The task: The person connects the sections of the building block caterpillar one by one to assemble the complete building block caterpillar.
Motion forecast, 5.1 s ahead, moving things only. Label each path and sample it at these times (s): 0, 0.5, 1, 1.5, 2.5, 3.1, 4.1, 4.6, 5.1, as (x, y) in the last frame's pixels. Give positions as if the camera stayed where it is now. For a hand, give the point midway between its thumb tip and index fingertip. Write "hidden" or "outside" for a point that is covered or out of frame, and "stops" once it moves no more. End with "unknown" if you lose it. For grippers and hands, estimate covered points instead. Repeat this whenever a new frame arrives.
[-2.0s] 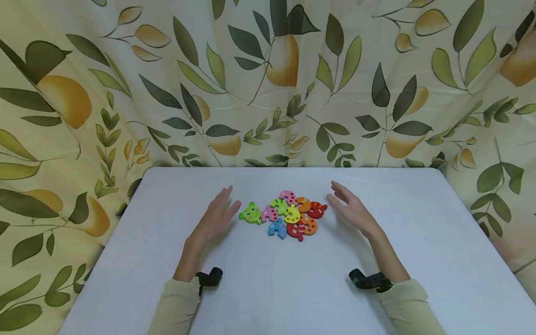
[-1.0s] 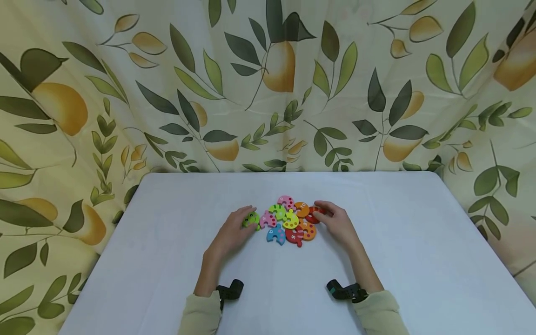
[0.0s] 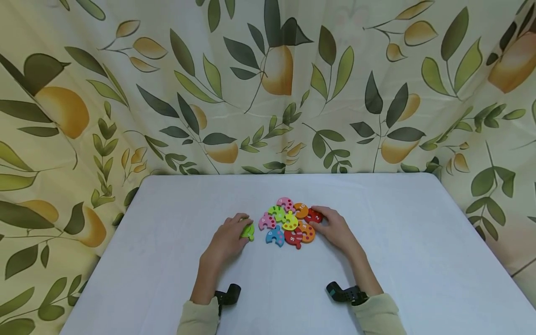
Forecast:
green caterpillar head block: (246, 230) (246, 230) (246, 230) (245, 229) (237, 226) stops
red caterpillar body block: (314, 217) (307, 213) (258, 245) (257, 242) (247, 231) stops
left hand: (262, 229) (262, 229) (261, 230) (260, 229) (248, 225) (247, 226) (248, 226) (247, 226) (253, 224)
right hand: (320, 215) (311, 212) (264, 244) (263, 242) (252, 229) (251, 231) (252, 232) (252, 232) (284, 219)

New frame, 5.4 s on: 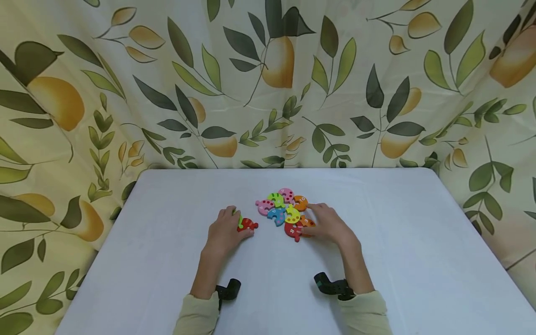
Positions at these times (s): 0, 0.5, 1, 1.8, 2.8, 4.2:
green caterpillar head block: (238, 221) (236, 220) (231, 215) stops
orange dotted caterpillar block: (307, 225) (309, 224) (314, 213) (285, 211) (254, 220) (249, 221)
left hand: (256, 223) (254, 221) (247, 217) (243, 214) (247, 218) (245, 218)
right hand: (312, 218) (313, 228) (320, 216) (288, 211) (260, 221) (256, 220)

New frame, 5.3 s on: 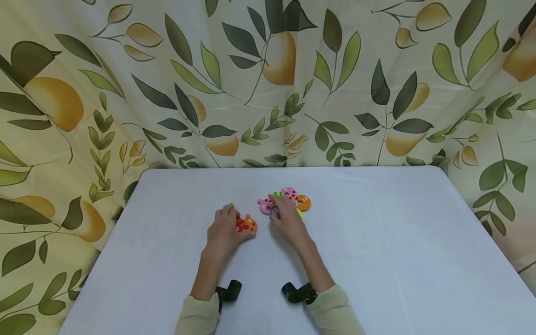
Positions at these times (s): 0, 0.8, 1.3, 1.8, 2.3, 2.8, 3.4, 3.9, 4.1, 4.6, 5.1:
green caterpillar head block: hidden (224, 208) (225, 208) (224, 208) (224, 208) (224, 208) (224, 208) (226, 209) (226, 209) (231, 207) (235, 206)
red caterpillar body block: (240, 224) (234, 222) (234, 222) (235, 222) (234, 222) (236, 223) (231, 225) (227, 226) (227, 226) (231, 225) (234, 223)
orange dotted caterpillar block: (250, 225) (244, 224) (244, 224) (244, 227) (244, 226) (244, 224) (239, 228) (235, 231) (235, 231) (239, 229) (242, 228)
pink dotted caterpillar block: (266, 206) (266, 204) (265, 205) (263, 213) (263, 217) (261, 219) (260, 221) (260, 222) (259, 222) (246, 222) (252, 219)
right hand: (279, 204) (270, 215) (271, 215) (271, 220) (269, 221) (271, 222) (270, 223) (269, 225) (268, 225) (253, 222) (257, 219)

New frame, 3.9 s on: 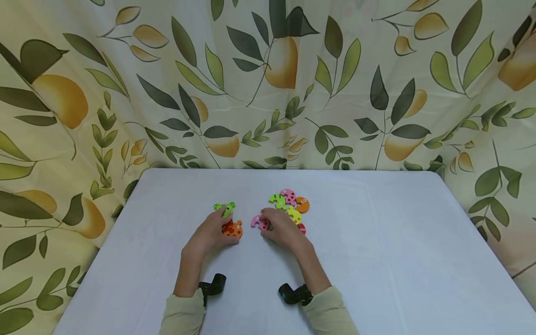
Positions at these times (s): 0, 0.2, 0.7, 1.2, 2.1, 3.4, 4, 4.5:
red caterpillar body block: (226, 226) (226, 226) (230, 225) (234, 224) stops
pink dotted caterpillar block: (259, 222) (259, 222) (245, 222) (251, 220) stops
right hand: (268, 225) (267, 225) (252, 223) (257, 219) (257, 221) (264, 212) (277, 205) (280, 206)

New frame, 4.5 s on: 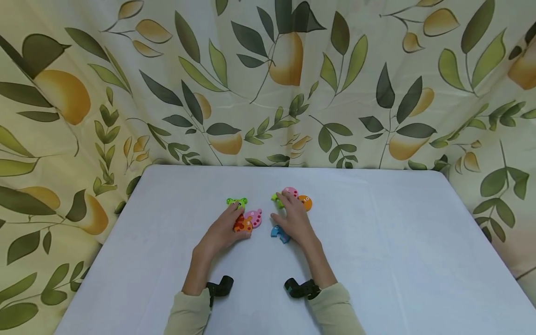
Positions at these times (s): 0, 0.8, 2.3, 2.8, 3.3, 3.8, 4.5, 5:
green caterpillar head block: (237, 203) (237, 204) (260, 195) (265, 196) (266, 197) (265, 198) (264, 198) (257, 198)
orange dotted caterpillar block: (245, 225) (247, 224) (270, 218) (271, 218) (271, 218) hidden hidden hidden
pink dotted caterpillar block: (254, 218) (254, 218) (278, 210) stops
lime green caterpillar body block: (279, 200) (279, 200) (304, 208) (304, 208) (291, 206) (290, 206) stops
left hand: (258, 221) (262, 221) (291, 214) stops
right hand: (283, 204) (284, 211) (313, 211) (314, 211) (300, 208) (300, 208) (301, 208) (322, 198)

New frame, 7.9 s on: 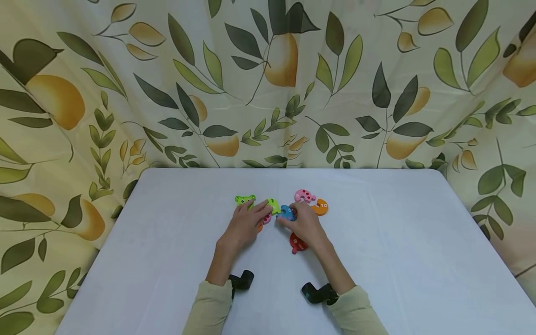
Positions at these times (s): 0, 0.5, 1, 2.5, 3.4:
right hand: (292, 214) (292, 214) (293, 215) (301, 209) (302, 224)

